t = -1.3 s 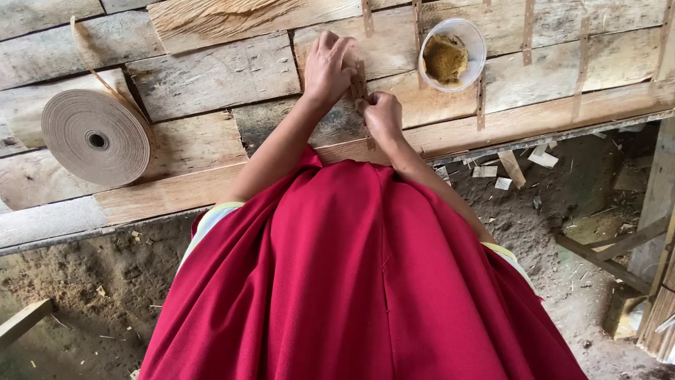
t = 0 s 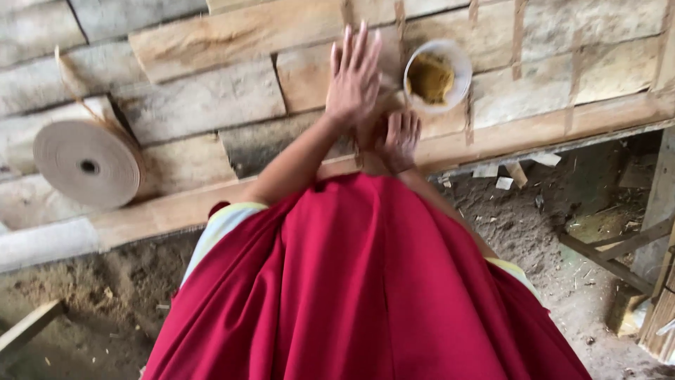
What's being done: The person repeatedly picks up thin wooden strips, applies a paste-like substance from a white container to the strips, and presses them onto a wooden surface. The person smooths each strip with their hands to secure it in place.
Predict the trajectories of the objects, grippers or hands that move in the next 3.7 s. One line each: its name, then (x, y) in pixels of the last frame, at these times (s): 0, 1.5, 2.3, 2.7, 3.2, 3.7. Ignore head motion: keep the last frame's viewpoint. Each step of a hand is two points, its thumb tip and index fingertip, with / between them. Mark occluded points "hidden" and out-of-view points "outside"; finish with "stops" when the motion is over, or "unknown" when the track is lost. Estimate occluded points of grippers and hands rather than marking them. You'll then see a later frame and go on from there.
large roll of brown paper tape: (89, 166) (89, 166) (90, 167) (83, 170) (47, 193) (47, 193)
long perforated brown tape strip: (74, 89) (74, 89) (74, 89) (105, 109) (81, 180) (68, 195)
left hand: (377, 72)/(379, 33) (325, 146)/(332, 123) (166, 177)/(88, 152) (160, 196)/(99, 159) (125, 225)/(118, 188) outside/(5, 203)
right hand: (386, 123)/(390, 118) (385, 132)/(388, 122) (157, 160)/(143, 152) (138, 134)/(136, 134) (62, 161)/(49, 152) (120, 176)/(76, 140)

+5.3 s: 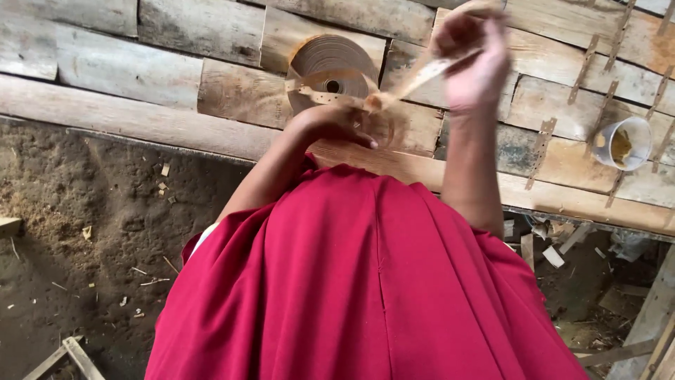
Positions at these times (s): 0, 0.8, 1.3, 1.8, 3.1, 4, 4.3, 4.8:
long perforated brown tape strip: (397, 93) (418, 34) (379, 82) (468, 89) (600, 164) (546, 149) (571, 154) (632, 148)
left hand: (370, 145)/(364, 131) (346, 89)/(338, 92) (355, 91)/(337, 27) (431, 114)/(432, 125) (634, 175)/(623, 179) (603, 154)/(597, 165) outside/(671, 166) outside/(672, 183)
right hand: (483, 19)/(473, 5) (356, 91)/(358, 74) (411, 53)/(407, 53) (515, 81)/(523, 53) (664, 166)/(658, 168) (574, 180)/(586, 150) (571, 178)/(585, 149) (656, 160)/(630, 153)

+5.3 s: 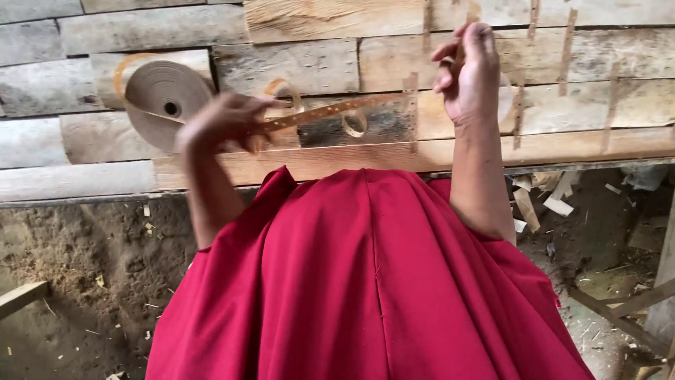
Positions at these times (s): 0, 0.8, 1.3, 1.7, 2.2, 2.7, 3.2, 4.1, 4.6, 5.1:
long perforated brown tape strip: (316, 113) (362, 73) (362, 72) (362, 70) (362, 69) (363, 81) (363, 86) (364, 88) (251, 98) (251, 95)
left hand: (282, 105)/(283, 120) (353, 34)/(354, 32) (359, 23)/(353, 23) (361, 24)/(354, 21) (358, 23)/(352, 7) (364, 47)/(369, 23) (366, 52)/(369, 27) (367, 78)/(367, 21) (373, 87)/(376, 47) (370, 98)/(376, 47)
right hand: (474, 25)/(457, 36) (368, 102)/(365, 109) (365, 98)/(363, 106) (364, 98)/(363, 105) (363, 96)/(363, 105) (365, 97)/(364, 105) (363, 98)/(361, 109) (361, 97)/(359, 110) (363, 100)/(362, 115) (362, 104)/(364, 109)

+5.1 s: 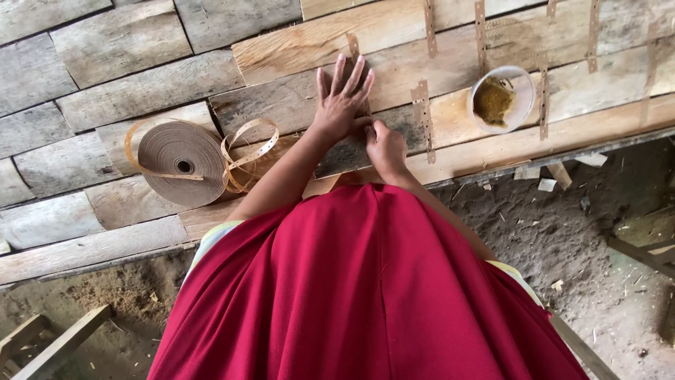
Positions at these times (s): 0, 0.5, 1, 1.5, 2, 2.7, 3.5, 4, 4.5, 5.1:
long perforated brown tape strip: (255, 146) (364, 120) (361, 118) (365, 104) (362, 116) (377, 149) (406, 150) (390, 145) (354, 70) (312, 146)
left hand: (375, 123)/(373, 71) (368, 106)/(347, 57) (355, 102)/(349, 60) (354, 99)/(350, 60) (354, 106)/(352, 59) (341, 121)/(355, 59) (420, 119)/(422, 110) (382, 81)/(375, 84) (340, 89)/(345, 77) (361, 90)/(350, 64)
right hand: (368, 129)/(371, 133) (360, 73)/(394, 43) (344, 55)/(385, 21) (338, 22)/outside (356, 82)/(382, 50) (363, 129)/(390, 95) (419, 122)/(417, 102) (384, 95)/(379, 93) (360, 70)/(364, 73) (363, 65)/(369, 66)

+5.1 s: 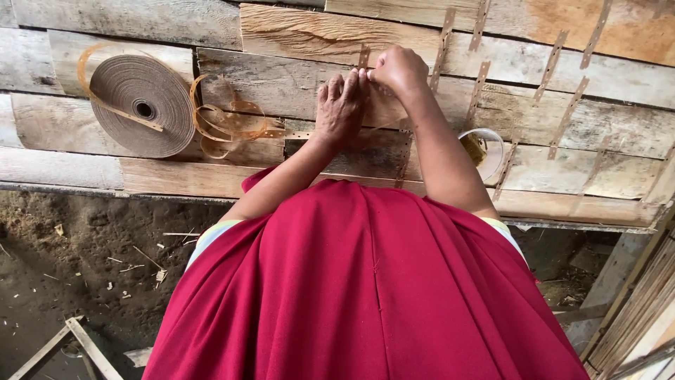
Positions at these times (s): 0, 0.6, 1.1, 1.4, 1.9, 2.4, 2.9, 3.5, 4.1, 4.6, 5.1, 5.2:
long perforated brown tape strip: (297, 135) (278, 127) (272, 127) (378, 138) (383, 124) (367, 130) (368, 154) (481, 169) (352, 136) (349, 128) (316, 151) (292, 150)
left hand: (364, 99)/(362, 71) (357, 104)/(365, 72) (360, 104)/(365, 73) (355, 105)/(367, 71) (358, 105)/(368, 72) (356, 97)/(356, 71) (405, 119)/(406, 99) (441, 175)/(426, 185) (446, 155)/(435, 162) (472, 180)/(463, 198) (419, 192)/(407, 201) (384, 205)/(392, 170)
right hand: (373, 76)/(378, 79) (386, 74)/(379, 84) (371, 73)/(377, 82) (381, 79)/(382, 85) (391, 59)/(396, 64) (364, 70)/(392, 64) (431, 88)/(431, 82) (530, 189)/(548, 165) (449, 182)/(457, 150) (457, 176)/(464, 149) (457, 175)/(425, 159) (431, 162)/(420, 156)

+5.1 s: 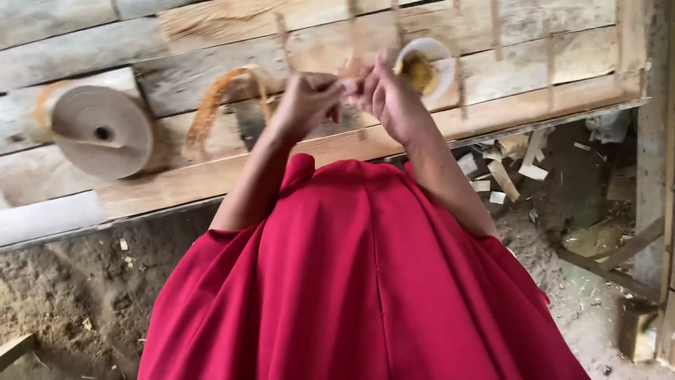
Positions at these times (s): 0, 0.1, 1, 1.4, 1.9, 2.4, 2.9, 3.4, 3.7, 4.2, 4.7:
long perforated brown tape strip: (237, 79) (216, 88) (212, 119) (225, 129) (236, 129) (238, 126) (238, 140) (238, 142) (239, 144) (242, 148) (252, 181)
left hand: (348, 86)/(342, 102) (318, 107)/(318, 80) (203, 117)/(220, 132) (218, 96)/(218, 101) (233, 91)/(224, 90) (237, 93)/(225, 85) (234, 111)/(233, 92) (239, 117)/(233, 92) (240, 121)/(234, 93) (241, 129)/(233, 92) (249, 150)/(243, 113)
right hand: (382, 61)/(354, 70) (348, 54)/(338, 56) (219, 134)/(221, 144) (233, 155)/(235, 161) (236, 155)/(242, 166) (239, 155)/(242, 165) (240, 155)/(243, 167) (238, 155)/(238, 168) (238, 156)/(239, 171) (243, 157)/(248, 170) (250, 163)/(258, 172)

